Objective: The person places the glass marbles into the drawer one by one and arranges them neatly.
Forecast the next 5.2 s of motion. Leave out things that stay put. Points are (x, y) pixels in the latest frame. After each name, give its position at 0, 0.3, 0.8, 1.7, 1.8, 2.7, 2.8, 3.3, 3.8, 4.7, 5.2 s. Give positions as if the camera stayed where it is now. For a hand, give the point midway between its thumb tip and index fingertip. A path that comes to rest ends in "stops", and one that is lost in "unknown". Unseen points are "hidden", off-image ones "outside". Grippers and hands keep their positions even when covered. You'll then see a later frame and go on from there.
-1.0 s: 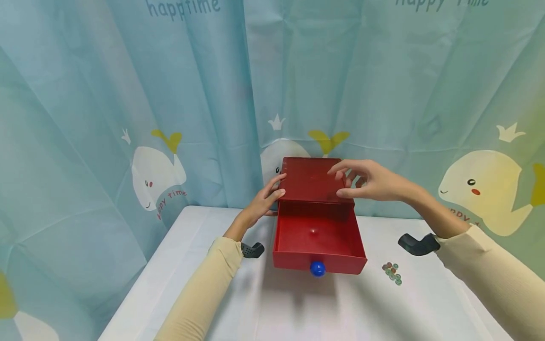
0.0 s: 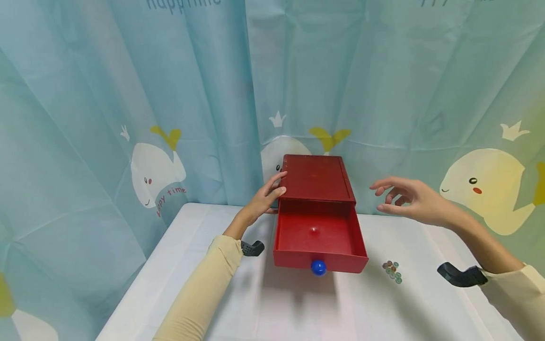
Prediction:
green glass marble: (396, 264) (396, 264) (396, 264) (396, 264) (396, 264) (396, 264) (396, 264) (396, 264) (397, 264) (397, 264) (400, 252)
right hand: (377, 201) (383, 212) (387, 229) (396, 249) (396, 251) (397, 265) (397, 266) (397, 268) (398, 268) (398, 266) (399, 254)

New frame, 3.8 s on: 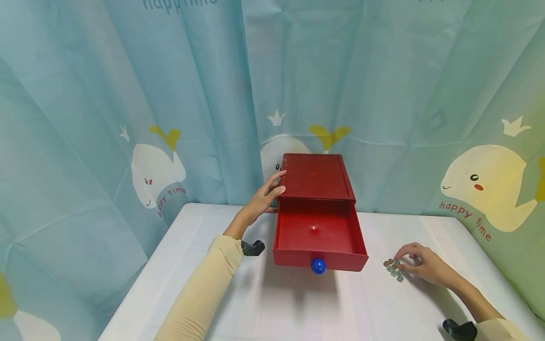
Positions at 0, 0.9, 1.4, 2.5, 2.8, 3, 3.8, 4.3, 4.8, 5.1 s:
green glass marble: (398, 262) (397, 261) (400, 249) (404, 200) (403, 192) (400, 189) (383, 183) (362, 185) (339, 185) (324, 185)
right hand: (399, 266) (399, 264) (400, 252) (406, 205) (405, 196) (403, 194) (386, 188) (364, 189) (340, 189) (327, 189)

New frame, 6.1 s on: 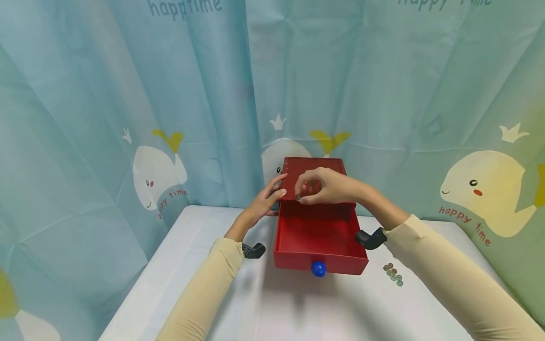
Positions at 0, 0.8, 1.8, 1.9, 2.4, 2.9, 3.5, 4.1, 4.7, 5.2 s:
right hand: (300, 201) (298, 203) (299, 199) (300, 198) (312, 198) (334, 198) (361, 208) (378, 228) (392, 252) (400, 271)

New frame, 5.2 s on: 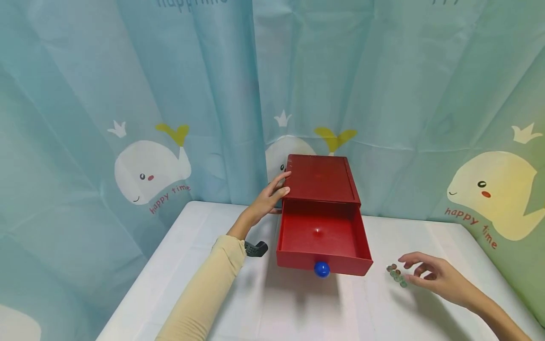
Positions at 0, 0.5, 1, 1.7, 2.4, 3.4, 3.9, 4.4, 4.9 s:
green glass marble: (403, 284) (403, 284) (403, 284) (405, 285) (406, 286) (408, 279) (409, 258) (413, 232) (410, 211)
right hand: (403, 272) (407, 284) (407, 288) (406, 287) (405, 287) (408, 280) (409, 259) (412, 234) (410, 215)

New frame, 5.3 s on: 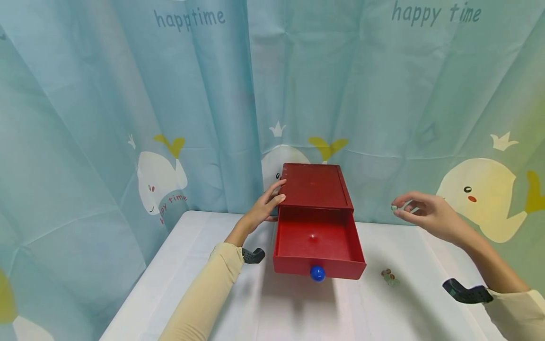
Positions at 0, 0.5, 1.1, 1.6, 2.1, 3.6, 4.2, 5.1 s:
green glass marble: (394, 207) (392, 207) (380, 202) (360, 200) (335, 197) (296, 202) (291, 235) hidden
right hand: (396, 214) (394, 213) (382, 208) (363, 205) (337, 201) (297, 206) (295, 203) (306, 197)

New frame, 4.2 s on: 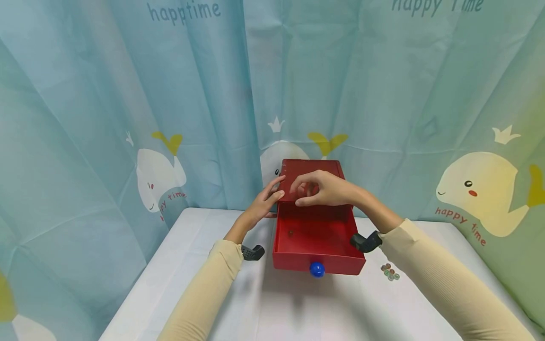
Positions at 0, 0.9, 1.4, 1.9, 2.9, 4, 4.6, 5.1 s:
right hand: (294, 200) (305, 194) (330, 191) (359, 199) (389, 235) (397, 269) (398, 277) (398, 279)

